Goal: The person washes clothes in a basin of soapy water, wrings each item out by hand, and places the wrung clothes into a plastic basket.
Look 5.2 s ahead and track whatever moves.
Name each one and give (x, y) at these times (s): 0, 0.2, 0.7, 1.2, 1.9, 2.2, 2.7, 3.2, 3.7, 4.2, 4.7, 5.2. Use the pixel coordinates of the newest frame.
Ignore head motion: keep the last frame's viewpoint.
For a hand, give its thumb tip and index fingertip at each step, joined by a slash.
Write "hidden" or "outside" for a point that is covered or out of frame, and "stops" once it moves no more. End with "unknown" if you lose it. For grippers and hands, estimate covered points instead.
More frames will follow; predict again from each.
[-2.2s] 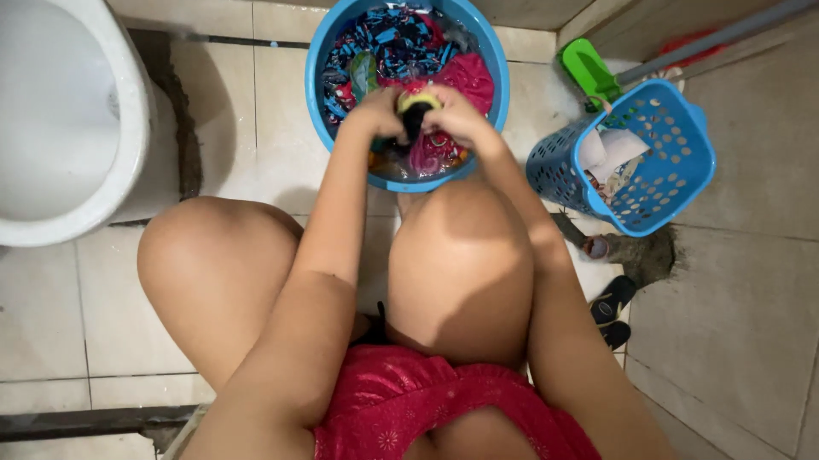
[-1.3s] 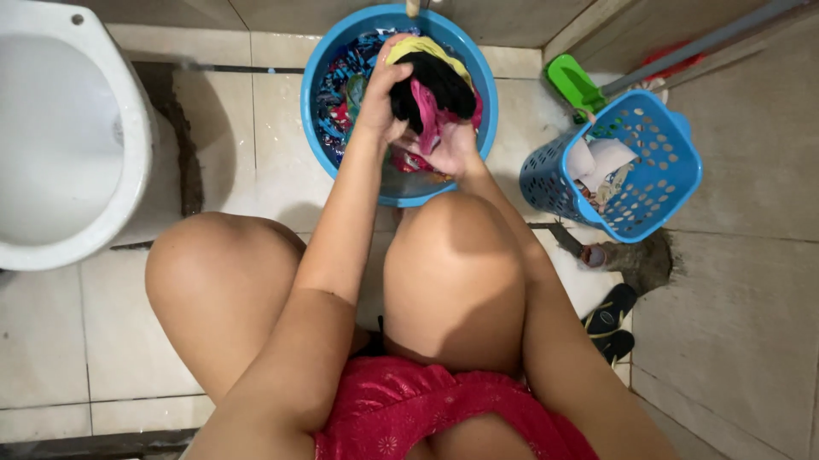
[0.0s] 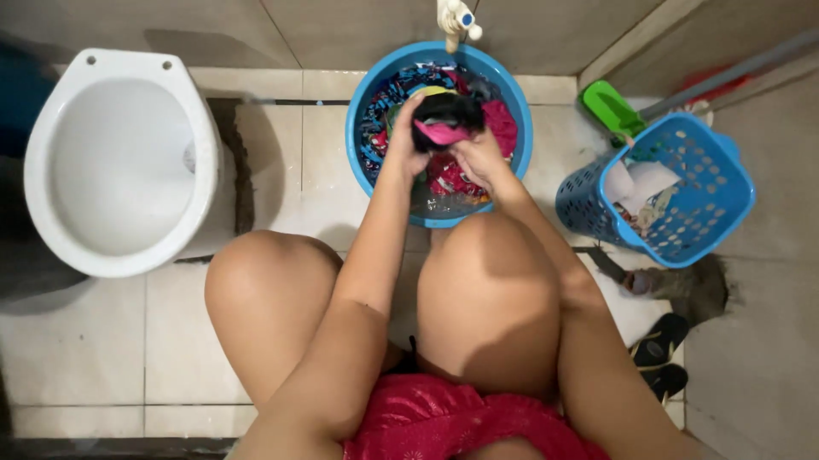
yellow, black and pink clothes bundle: (444, 118) (435, 122) (458, 135) (453, 131) (544, 115) (707, 173) (662, 198) stops
green and teal garment: (392, 123) (392, 123) (392, 123) (392, 123) (392, 123) (392, 123) (392, 123) (405, 159) (418, 186) (443, 165) (430, 173) (449, 175)
left hand: (419, 100)/(436, 98) (426, 99)/(423, 83) (480, 130)/(465, 112) (459, 124)/(455, 118) (568, 116)/(561, 87) (708, 174)/(719, 128) (567, 143)/(566, 139) (410, 194)/(409, 155) (427, 177)/(417, 164) (413, 200)/(393, 171) (415, 198)/(411, 192) (420, 166)/(427, 140)
right hand: (449, 141)/(451, 113) (465, 147)/(448, 117) (436, 173)/(433, 141) (433, 151)/(438, 144) (514, 133)/(534, 120) (663, 165)/(701, 164) (610, 164)/(612, 155) (434, 196)/(429, 176) (435, 199)/(433, 172) (467, 183)/(463, 175) (447, 194)/(446, 186) (470, 162)/(467, 159)

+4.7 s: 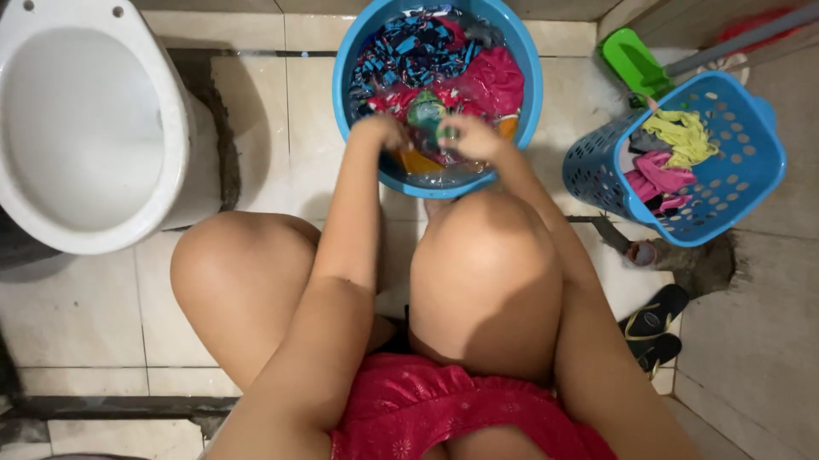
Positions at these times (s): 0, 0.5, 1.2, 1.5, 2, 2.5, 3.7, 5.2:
green and teal garment: (427, 118) (446, 120) (464, 75) (459, 92) (459, 89) (473, 89) (678, 179) (678, 179)
navy and blue patterned garment: (409, 54) (409, 54) (409, 54) (409, 54) (409, 54) (409, 54) (422, 31) (434, 93)
left hand: (408, 146)/(404, 139) (411, 111)/(419, 81) (449, 106)/(453, 70) (467, 65)/(465, 43) (490, 75)/(469, 88) (488, 43)/(486, 57) (415, 67)/(412, 35) (378, 69)/(376, 51)
right hand: (440, 143)/(440, 133) (467, 107)/(464, 103) (514, 59)/(506, 56) (489, 84)/(464, 84) (437, 114)/(437, 118) (462, 110)/(470, 111) (456, 101)/(456, 78) (498, 89)/(510, 62)

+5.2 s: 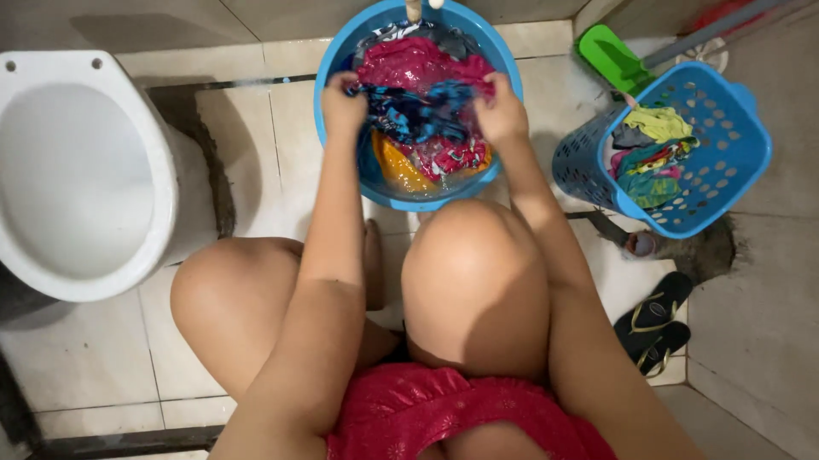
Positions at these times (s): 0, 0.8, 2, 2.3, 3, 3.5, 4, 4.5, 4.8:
navy and blue patterned garment: (416, 112) (432, 111) (422, 115) (406, 106) (403, 132) (406, 104) (421, 80) (426, 117) (419, 112)
left hand: (361, 94)/(357, 78) (432, 104)/(436, 89) (381, 98)/(386, 106) (318, 91)/(334, 93) (390, 145)/(376, 122) (405, 90)/(415, 87) (422, 120)/(411, 78) (425, 89)/(416, 55) (432, 73)/(423, 66)
right hand: (477, 104)/(486, 78) (452, 143)/(459, 89) (445, 134)/(446, 119) (507, 74)/(503, 69) (433, 160)/(435, 124) (423, 143)/(431, 103) (429, 93)/(425, 50) (474, 100)/(434, 85) (420, 144)/(408, 128)

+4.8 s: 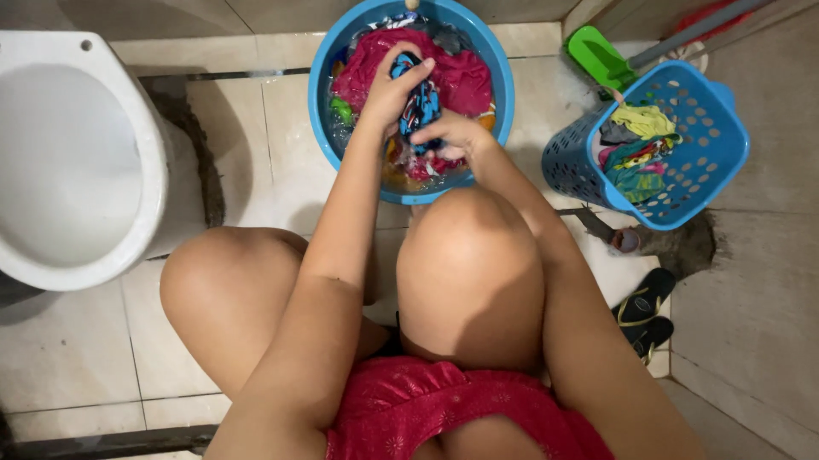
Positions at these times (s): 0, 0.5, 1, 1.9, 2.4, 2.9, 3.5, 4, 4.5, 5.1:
navy and blue patterned garment: (417, 102) (413, 96) (447, 97) (661, 130) stops
red printed garment: (433, 162) (433, 162) (433, 162) (433, 162) (430, 144) (434, 130) (429, 115) (425, 118) (445, 131) (430, 153)
left hand: (430, 65)/(421, 59) (414, 75)/(411, 64) (439, 88)/(432, 84) (510, 87)/(513, 84) (401, 171)/(397, 143) (400, 154)/(403, 124) (373, 96)/(378, 92) (409, 175)/(410, 146) (412, 105)/(411, 109) (417, 120)/(416, 104)
right hand: (417, 137)/(404, 122) (410, 122)/(419, 111) (451, 117)/(456, 110) (545, 99)/(548, 84) (433, 179)/(429, 152) (433, 119)/(428, 106) (495, 78)/(501, 69) (437, 169)/(430, 138) (478, 111)/(474, 99) (431, 147)/(435, 104)

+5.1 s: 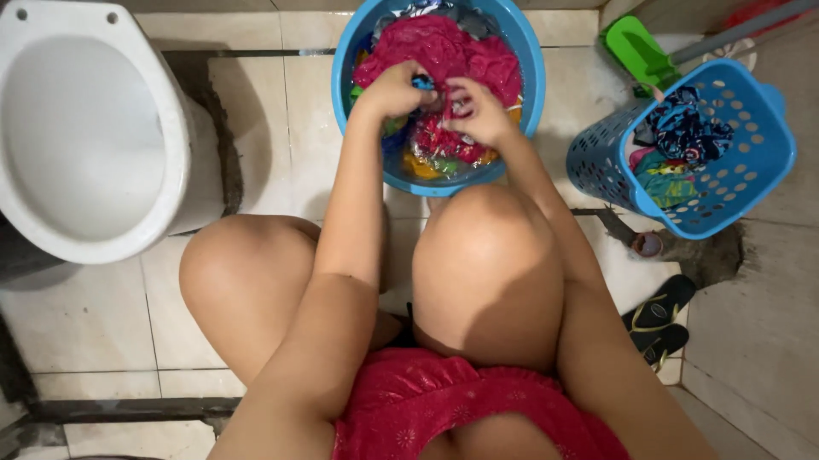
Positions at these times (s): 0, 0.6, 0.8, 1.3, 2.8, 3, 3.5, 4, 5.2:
red printed garment: (447, 134) (465, 130) (465, 130) (465, 130) (465, 130) (465, 130) (465, 130) (465, 130) (475, 115)
navy and blue patterned garment: (421, 87) (427, 88) (424, 106) (427, 127) (476, 51) (473, 38) (461, 35) (471, 31) (726, 120)
left hand: (434, 98)/(434, 81) (394, 65)/(397, 46) (401, 108)/(388, 105) (413, 119)/(404, 96) (505, 36)/(484, 19) (491, 24)/(476, 8) (472, 14)/(464, 16) outside/(461, 9) (423, 56)/(409, 50)
right hand: (446, 128)/(453, 82) (455, 124)/(465, 94) (462, 130)/(462, 104) (444, 135)/(435, 116) (459, 97)/(449, 69) (450, 94)/(448, 60) (475, 87)/(474, 61) (476, 76)/(480, 45) (480, 64)/(481, 49)

